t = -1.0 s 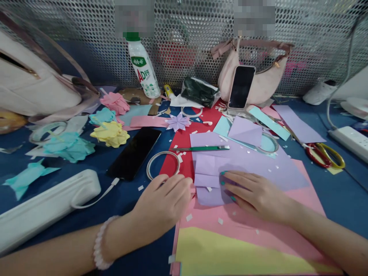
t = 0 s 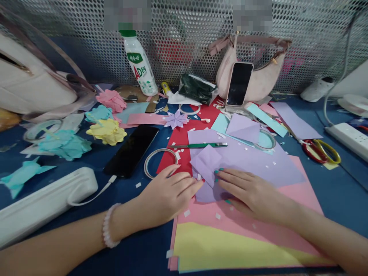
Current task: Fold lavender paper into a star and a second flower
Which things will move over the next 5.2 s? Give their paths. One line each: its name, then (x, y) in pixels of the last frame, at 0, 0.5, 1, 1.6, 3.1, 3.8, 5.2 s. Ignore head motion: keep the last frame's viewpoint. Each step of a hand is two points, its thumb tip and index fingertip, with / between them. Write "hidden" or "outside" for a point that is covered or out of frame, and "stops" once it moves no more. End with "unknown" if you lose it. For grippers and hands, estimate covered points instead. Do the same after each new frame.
small folded lavender paper: (209, 167) (213, 173) (214, 175) (217, 176) (218, 177) stops
left hand: (193, 195)/(202, 186) (197, 202)/(208, 192) (198, 207)/(210, 192) (197, 207)/(211, 193) (197, 207)/(210, 193) (195, 207)/(209, 195) (201, 214)/(211, 200)
right hand: (228, 196)/(217, 185) (235, 203)/(219, 190) (234, 204)/(228, 197) (233, 205)/(222, 188) (224, 206)/(220, 197) (232, 209)/(220, 202) (230, 216)/(218, 205)

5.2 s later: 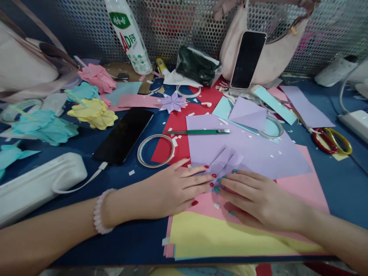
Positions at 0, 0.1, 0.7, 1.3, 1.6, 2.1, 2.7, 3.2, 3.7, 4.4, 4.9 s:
small folded lavender paper: (221, 166) (222, 166) (223, 165) (223, 165) (226, 167) (225, 171) (210, 154) (200, 173) (205, 194) (205, 196) (204, 193)
left hand: (199, 203)/(210, 189) (199, 204)/(211, 190) (200, 204)/(211, 190) (194, 200)/(210, 193) (194, 201)/(209, 192) (193, 202)/(210, 193) (175, 162)/(195, 152) (191, 178)/(183, 191) (189, 173)/(193, 188) (184, 178)/(185, 190) (185, 198)/(201, 193)
right hand: (230, 207)/(218, 195) (231, 207)/(217, 195) (232, 213)/(219, 199) (255, 171)/(244, 167) (254, 180)/(240, 170) (238, 181)/(225, 162) (227, 156)/(219, 160) (205, 174)/(214, 184) (214, 182)/(193, 190) (213, 181)/(193, 178) (212, 176)/(197, 169)

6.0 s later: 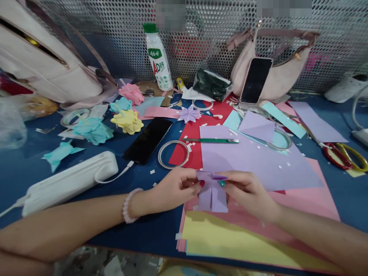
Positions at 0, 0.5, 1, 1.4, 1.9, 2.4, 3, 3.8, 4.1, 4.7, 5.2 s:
small folded lavender paper: (212, 191) (217, 199) (215, 191) (213, 204) (218, 197) (209, 205) (208, 199) (210, 211) (210, 217) (210, 218) (212, 214)
left hand: (203, 187)/(208, 189) (209, 189)/(210, 192) (203, 174)/(192, 190) (207, 189)/(205, 199) (201, 183)/(206, 182) (206, 191)/(210, 191) (204, 188)/(189, 203) (201, 189)/(192, 210) (190, 198)/(197, 205) (204, 188)/(193, 208) (207, 194)/(200, 205)
right hand: (222, 186)/(206, 186) (228, 188)/(209, 189) (219, 181)/(218, 190) (218, 190)/(214, 196) (218, 179)/(219, 189) (216, 188)/(213, 195) (217, 189)/(221, 199) (221, 194)/(199, 177) (223, 196)/(197, 202) (219, 201)/(198, 202) (216, 194)/(204, 186)

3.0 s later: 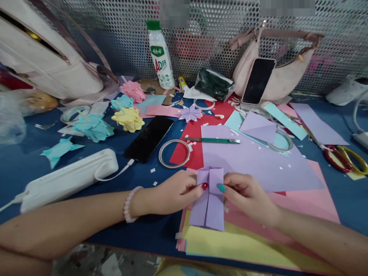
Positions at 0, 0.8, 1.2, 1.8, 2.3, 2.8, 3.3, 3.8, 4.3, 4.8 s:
small folded lavender paper: (209, 199) (210, 211) (210, 217) (211, 218) (213, 214) (212, 212) (212, 207) (211, 212) (213, 215) (206, 214)
left hand: (205, 187)/(190, 202) (202, 189)/(192, 209) (191, 198)/(197, 204) (206, 187)/(193, 207) (208, 194)/(201, 205) (208, 193)/(197, 205) (205, 190)/(196, 205) (206, 195)/(192, 207) (205, 197)/(188, 204) (202, 199)/(184, 205)
right hand: (218, 189)/(222, 199) (222, 194)/(200, 176) (224, 196)/(198, 202) (220, 201)/(199, 201) (217, 194)/(205, 185) (218, 193)/(208, 187) (218, 192)/(207, 186) (220, 200)/(212, 194) (217, 190)/(212, 190) (218, 195)/(204, 188)

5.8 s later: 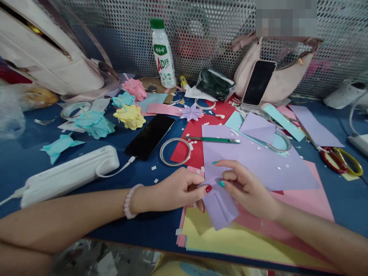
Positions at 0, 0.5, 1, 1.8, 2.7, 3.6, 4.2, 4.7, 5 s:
small folded lavender paper: (219, 202) (221, 181) (222, 174) (219, 188) (222, 187) (217, 197) (216, 202) (218, 200) (218, 198)
left hand: (207, 190)/(193, 204) (208, 181)/(201, 202) (210, 180)/(199, 197) (210, 193)/(210, 202) (204, 194)/(204, 214) (203, 199)/(196, 214) (200, 200)/(197, 220) (202, 202)/(202, 218) (203, 200)/(199, 215)
right hand: (220, 183)/(210, 169) (227, 175)/(218, 165) (223, 180)/(219, 163) (226, 181)/(215, 180) (221, 185)/(207, 171) (223, 189)/(201, 179) (223, 189)/(203, 175) (225, 198)/(202, 179) (219, 188)/(202, 181)

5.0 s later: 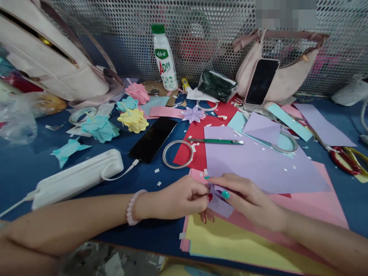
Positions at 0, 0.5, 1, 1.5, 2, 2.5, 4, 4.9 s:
small folded lavender paper: (221, 202) (223, 200) (223, 199) (217, 200) (208, 208) (209, 207) (213, 200) (215, 202)
left hand: (206, 204)/(203, 219) (206, 203)/(202, 221) (202, 203)/(207, 220) (204, 185)/(211, 187) (205, 184)/(209, 185) (205, 180)/(209, 183) (214, 189)/(201, 206) (215, 207)/(211, 222)
right hand: (223, 191)/(204, 184) (222, 195)/(206, 181) (221, 203)/(209, 183) (228, 193)/(220, 194) (231, 212)/(231, 222) (231, 220)/(243, 239) (221, 190)/(220, 190) (223, 192)/(219, 196)

